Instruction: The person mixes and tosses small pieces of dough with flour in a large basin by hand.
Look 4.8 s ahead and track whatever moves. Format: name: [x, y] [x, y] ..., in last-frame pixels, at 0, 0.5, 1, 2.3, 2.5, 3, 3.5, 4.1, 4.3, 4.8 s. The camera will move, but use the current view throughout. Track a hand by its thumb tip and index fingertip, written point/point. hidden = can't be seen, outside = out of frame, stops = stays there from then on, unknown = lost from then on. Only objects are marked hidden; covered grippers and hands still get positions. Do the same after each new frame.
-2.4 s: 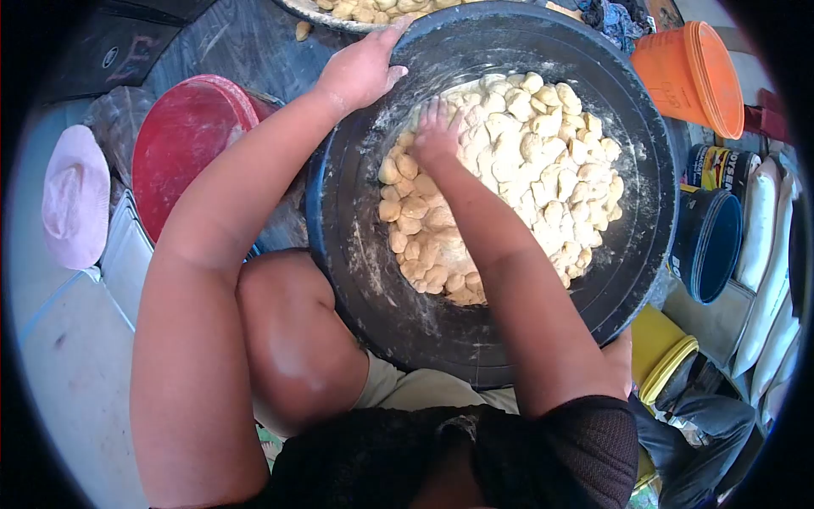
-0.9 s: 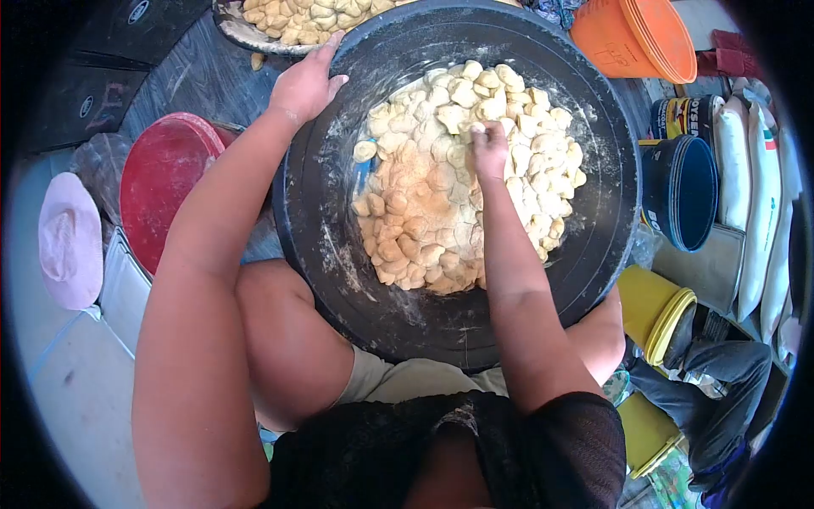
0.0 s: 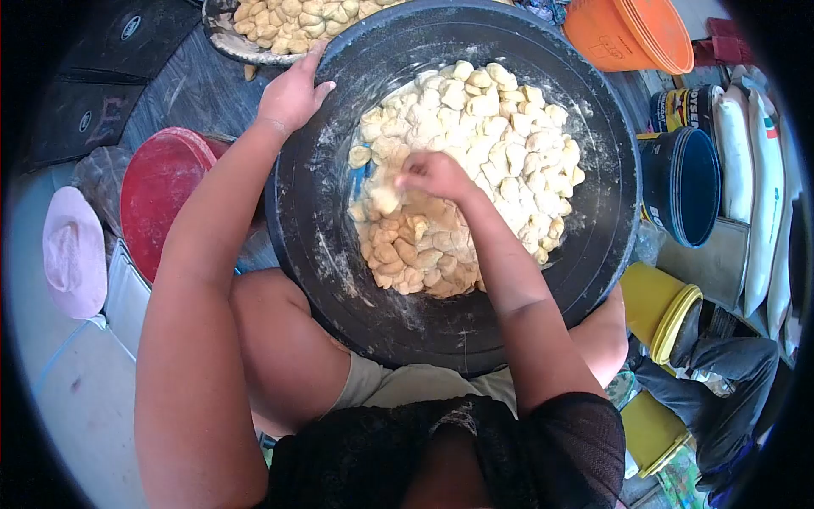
right hand: [411, 168]/[414, 147] [456, 119]/[483, 92] [392, 290]/[373, 268] [478, 85]/[500, 74] [461, 99]/[475, 82] [416, 184]/[395, 177] [381, 239]/[376, 208] [376, 250]/[365, 227] [388, 256]/[369, 237] [417, 125]/[439, 96]

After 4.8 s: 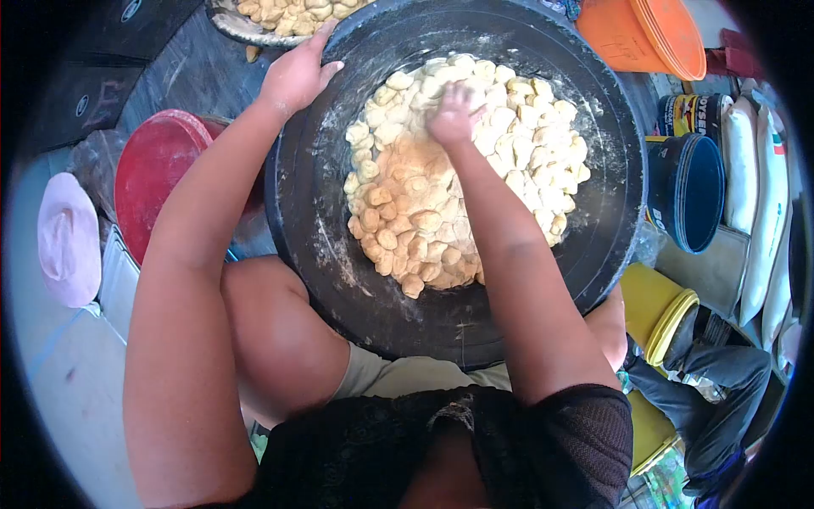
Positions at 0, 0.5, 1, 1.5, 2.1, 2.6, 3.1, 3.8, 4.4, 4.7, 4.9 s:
right hand: [423, 113]/[448, 84] [401, 115]/[405, 94] [370, 148]/[370, 116] [378, 140]/[373, 113] [404, 185]/[391, 163] [384, 224]/[373, 205] [391, 248]/[372, 234] [385, 159]/[382, 149] [450, 93]/[450, 91] [451, 122]/[454, 111] [455, 162]/[460, 149]

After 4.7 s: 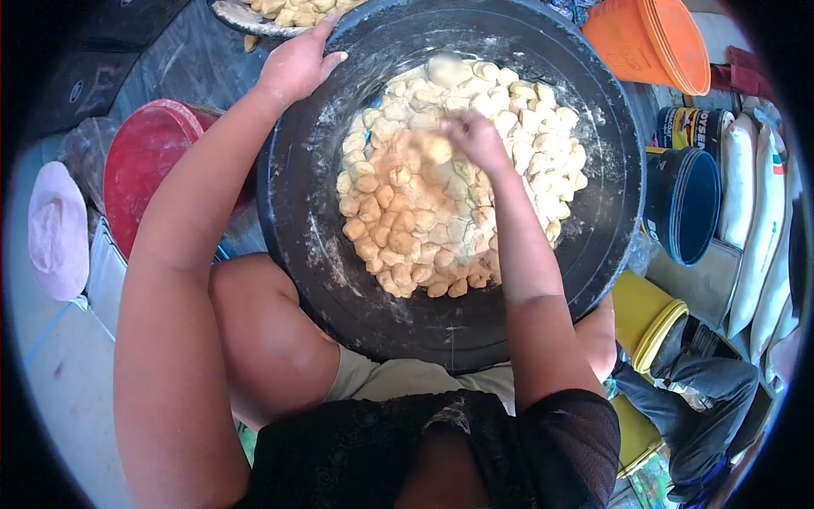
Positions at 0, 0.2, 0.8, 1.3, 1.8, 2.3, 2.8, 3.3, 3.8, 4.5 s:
large black plastic basin: [453, 178] [454, 179] [457, 179] [462, 181] [469, 186] stops
right hand: [452, 124]/[455, 113] [453, 164]/[459, 151] [468, 152]/[469, 142] [511, 166]/[529, 146] [528, 178]/[547, 170] [502, 202]/[523, 186] [561, 171]/[565, 163] [511, 191]/[516, 164] [522, 147]/[539, 131] [405, 231]/[401, 211]

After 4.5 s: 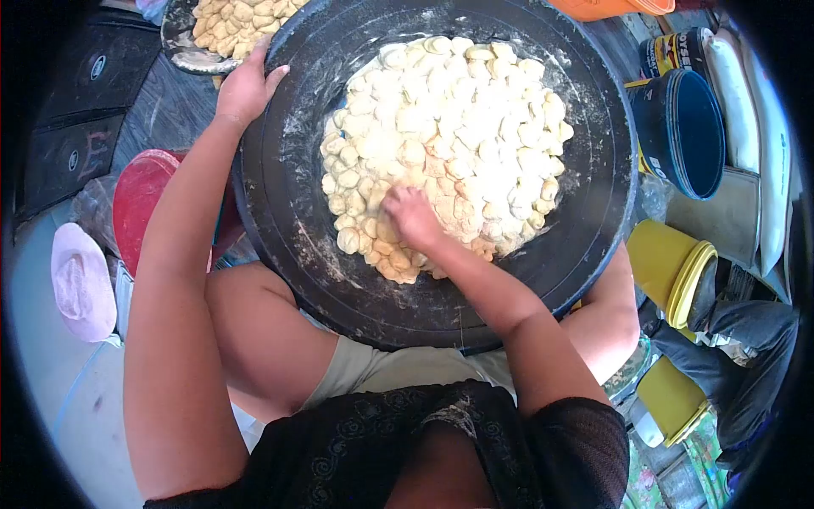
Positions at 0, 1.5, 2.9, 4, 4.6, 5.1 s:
right hand: [390, 217]/[382, 198] [506, 158]/[512, 140] [498, 156]/[504, 148] [469, 129]/[481, 115] [497, 114]/[503, 106] [476, 146]/[485, 132]

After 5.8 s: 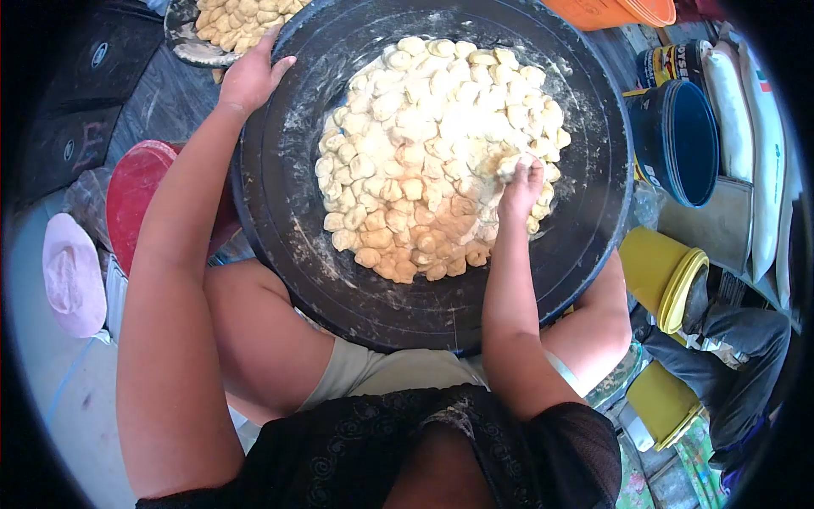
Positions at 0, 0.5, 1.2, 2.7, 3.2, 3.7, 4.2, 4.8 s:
left hand: [291, 56]/[275, 26] [292, 55]/[275, 27] [292, 55]/[276, 26] [292, 55]/[275, 27] [291, 55]/[275, 26] [290, 57]/[298, 24] [366, 187]/[348, 171] [381, 201]/[354, 187]
right hand: [514, 156]/[511, 149] [493, 141]/[504, 132] [474, 122]/[478, 118] [466, 98]/[481, 91] [374, 233]/[377, 203] [340, 189]/[346, 150] [415, 195]/[434, 164] [441, 244]/[474, 242]

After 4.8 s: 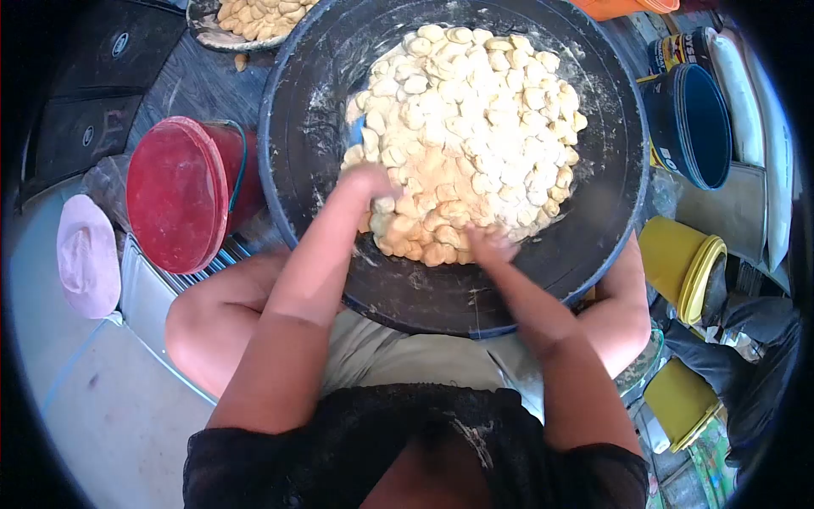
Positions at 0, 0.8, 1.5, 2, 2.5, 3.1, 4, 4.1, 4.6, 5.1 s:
handful of floured dough pieces: hidden [396, 215] [413, 225] [404, 146] outside hidden hidden hidden hidden hidden
handful of floured dough pieces: hidden hidden hidden hidden hidden hidden hidden [412, 219] [427, 233] [431, 241]
left hand: [404, 178]/[376, 167] [391, 153]/[361, 144] [393, 255]/[401, 192] [385, 160]/[397, 121] outside [382, 107]/[364, 95] [388, 175]/[383, 170] [382, 164]/[376, 159] [403, 194]/[383, 195] [416, 204]/[392, 212]
right hand: [463, 226]/[496, 226] [391, 194]/[411, 183] [410, 257]/[424, 206] [406, 165]/[423, 132] outside [415, 247]/[407, 237] [416, 121]/[433, 85] [385, 135]/[399, 99] [439, 256]/[459, 221] [461, 224]/[470, 227]

